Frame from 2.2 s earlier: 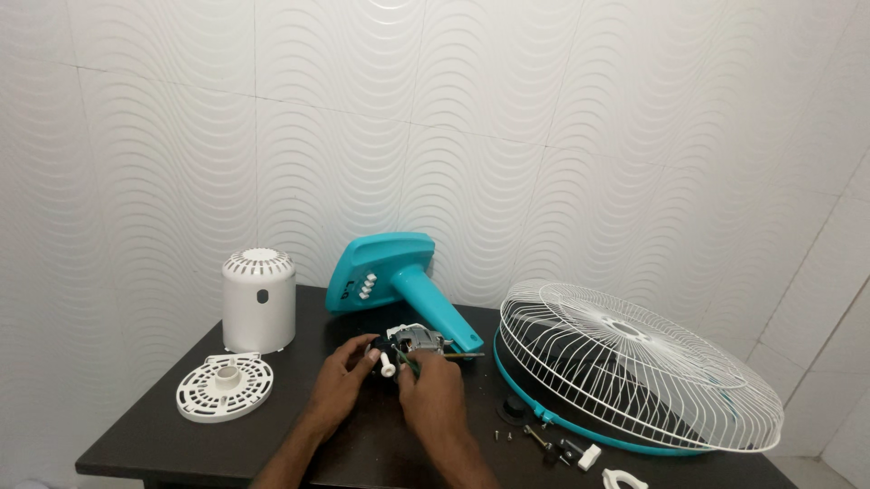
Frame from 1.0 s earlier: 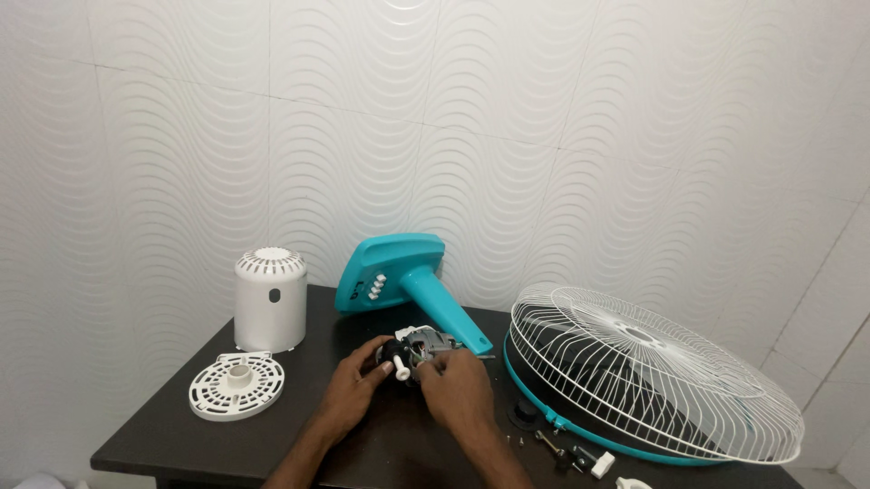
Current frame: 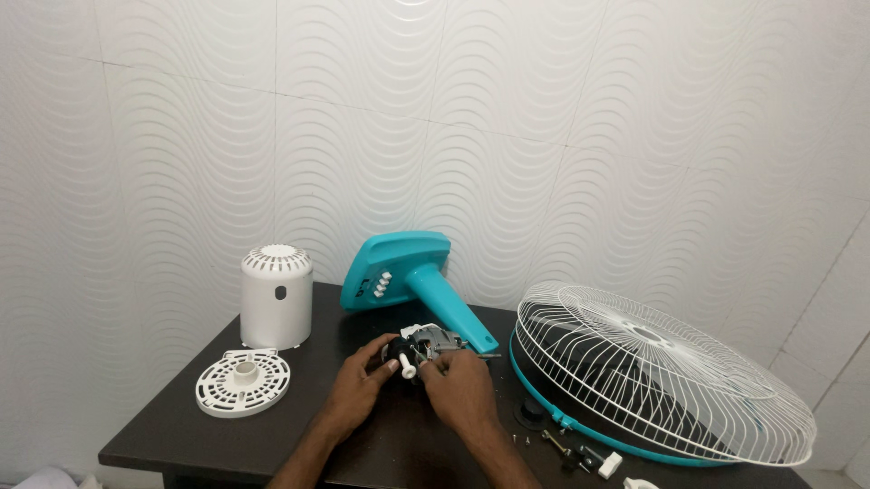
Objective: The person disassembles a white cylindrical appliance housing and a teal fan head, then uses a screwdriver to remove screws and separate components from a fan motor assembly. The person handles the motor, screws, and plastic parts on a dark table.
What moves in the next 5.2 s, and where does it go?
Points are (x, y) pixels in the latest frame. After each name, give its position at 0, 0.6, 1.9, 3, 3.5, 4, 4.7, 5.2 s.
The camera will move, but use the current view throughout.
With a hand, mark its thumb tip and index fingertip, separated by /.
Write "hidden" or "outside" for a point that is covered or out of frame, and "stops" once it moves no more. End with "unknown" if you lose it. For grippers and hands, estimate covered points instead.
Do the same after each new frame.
right hand: (424, 366)/(429, 384) (421, 368)/(429, 375) (423, 353)/(420, 381) (419, 359)/(430, 373) (434, 358)/(435, 385) (428, 364)/(428, 363) (433, 362)/(431, 372) (429, 367)/(430, 370)

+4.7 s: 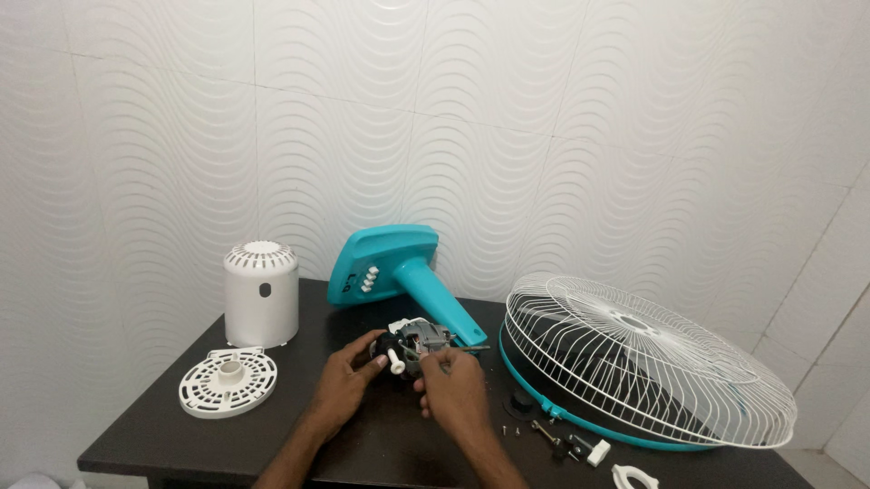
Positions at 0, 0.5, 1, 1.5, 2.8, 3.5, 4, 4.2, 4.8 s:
green-handled screwdriver: (431, 357) (428, 363) (425, 361) (408, 356) (422, 357) (424, 357) (423, 355) (424, 356) (416, 349)
right hand: (424, 355)/(421, 366) (419, 361)/(420, 364) (415, 359)/(415, 365) (410, 370)/(418, 368) (417, 358)/(417, 371) (419, 355)/(420, 376) (416, 354)/(417, 374) (418, 354)/(418, 374) (415, 371)/(419, 360)

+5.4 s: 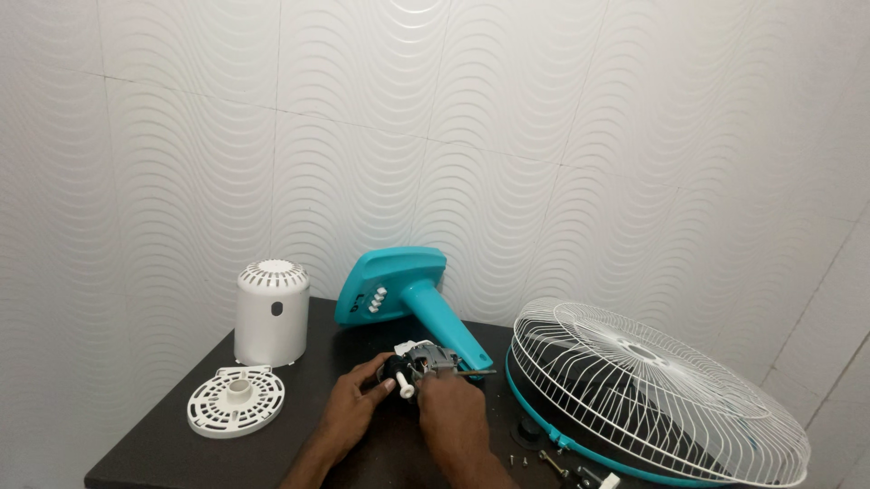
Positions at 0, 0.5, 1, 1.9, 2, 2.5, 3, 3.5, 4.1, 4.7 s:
green-handled screwdriver: (417, 374) (439, 378) (422, 359) (423, 358) (425, 350) (441, 385) (439, 387) (427, 386) (427, 387) (420, 375)
left hand: (393, 382)/(396, 356) (393, 382)/(396, 358) (396, 388)/(394, 359) (394, 403)/(394, 355) (394, 402)/(394, 356) (395, 401)/(394, 356) (395, 403)/(393, 359) (392, 403)/(392, 358) (391, 376)/(394, 362) (391, 381)/(392, 360)
right hand: (424, 390)/(430, 391) (423, 379)/(438, 385) (411, 364)/(418, 378) (414, 366)/(428, 371) (429, 354)/(432, 379) (448, 384)/(438, 396) (452, 380)/(433, 400) (437, 382)/(420, 396) (430, 386)/(421, 424) (423, 384)/(424, 411)

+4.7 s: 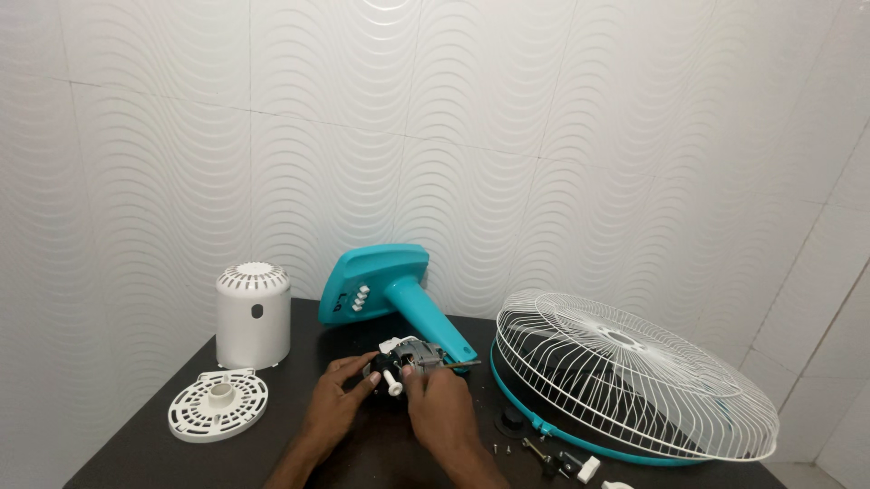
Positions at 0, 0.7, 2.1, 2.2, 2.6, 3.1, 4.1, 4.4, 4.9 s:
green-handled screwdriver: (406, 367) (409, 367) (411, 343) (406, 342) (419, 343) (423, 348) stops
left hand: (378, 375)/(380, 354) (379, 375)/(377, 358) (383, 374)/(381, 355) (382, 376)/(381, 355) (382, 371)/(382, 349) (378, 382)/(395, 352) (383, 368)/(405, 365) (382, 367)/(402, 353) (393, 364)/(408, 346)
right hand: (410, 375)/(412, 401) (416, 370)/(419, 396) (399, 362)/(408, 366) (397, 363)/(408, 364) (410, 357)/(407, 354) (412, 355)/(408, 354) (411, 355)/(408, 353) (413, 358)/(407, 355) (415, 356)/(409, 348)

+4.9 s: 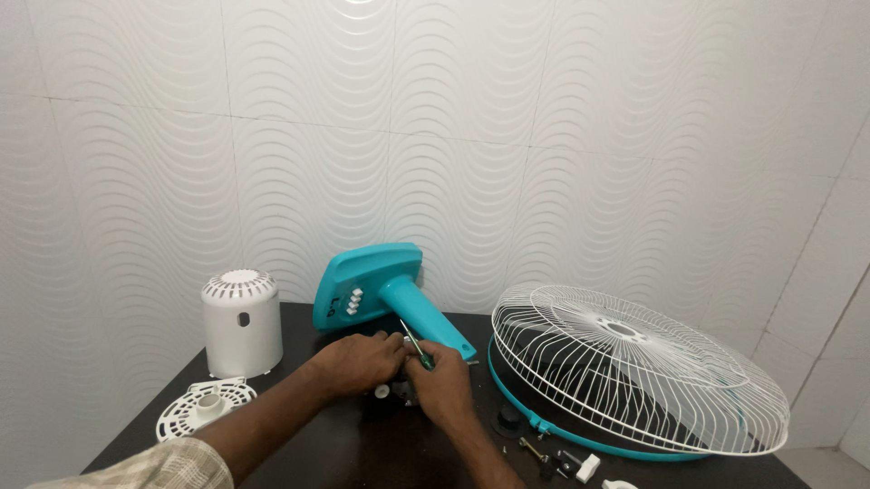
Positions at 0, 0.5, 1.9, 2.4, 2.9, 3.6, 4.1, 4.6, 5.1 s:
green-handled screwdriver: (420, 352) (421, 353) (422, 351) (435, 341) (413, 342) (388, 338) (393, 344) (394, 341) (421, 337)
metal fan motor assembly: (400, 379) (403, 380) (408, 367) (403, 365) (395, 364) (387, 366) (389, 363) (390, 363) (397, 365)
left hand: (388, 366)/(402, 348) (397, 370)/(399, 358) (393, 358)/(385, 354) (388, 354)/(386, 347) (370, 366)/(374, 350) (367, 375)/(374, 344) stops
right hand: (407, 357)/(401, 349) (407, 355)/(401, 351) (406, 357)/(399, 349) (412, 354)/(421, 351) (395, 355)/(411, 354) (385, 361)/(391, 360) (384, 354)/(396, 363) (388, 359)/(401, 360) (409, 351)/(415, 358)

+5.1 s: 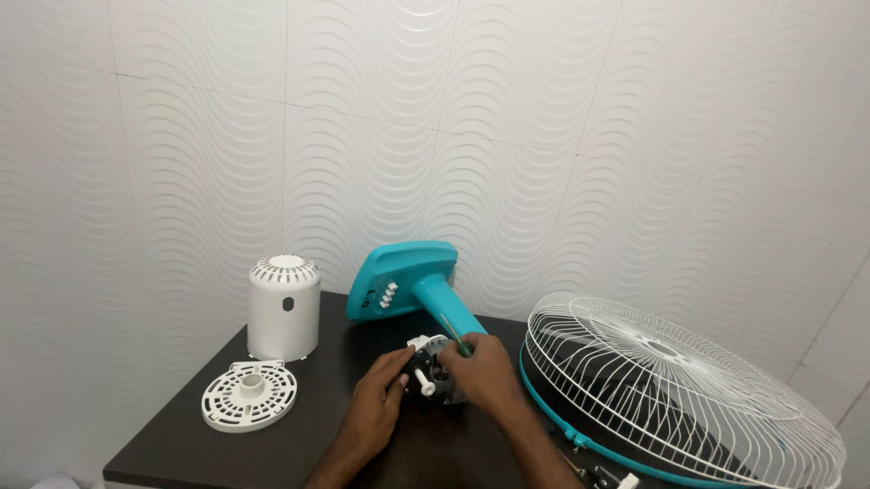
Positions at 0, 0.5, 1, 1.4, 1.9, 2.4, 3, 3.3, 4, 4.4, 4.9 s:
green-handled screwdriver: (458, 341) (447, 375) (446, 376) (446, 376) (448, 376) (462, 355) (443, 343) (446, 345) (432, 354) (440, 344) (434, 339)
right hand: (446, 354)/(451, 362) (455, 372)/(453, 394) (452, 373)/(450, 395) (454, 373)/(450, 394) (449, 390)/(450, 373) (454, 362)/(456, 376) (433, 355)/(439, 366) (436, 358)/(439, 360) (432, 367)/(424, 363) (427, 356)/(437, 363) (430, 362)/(434, 363)

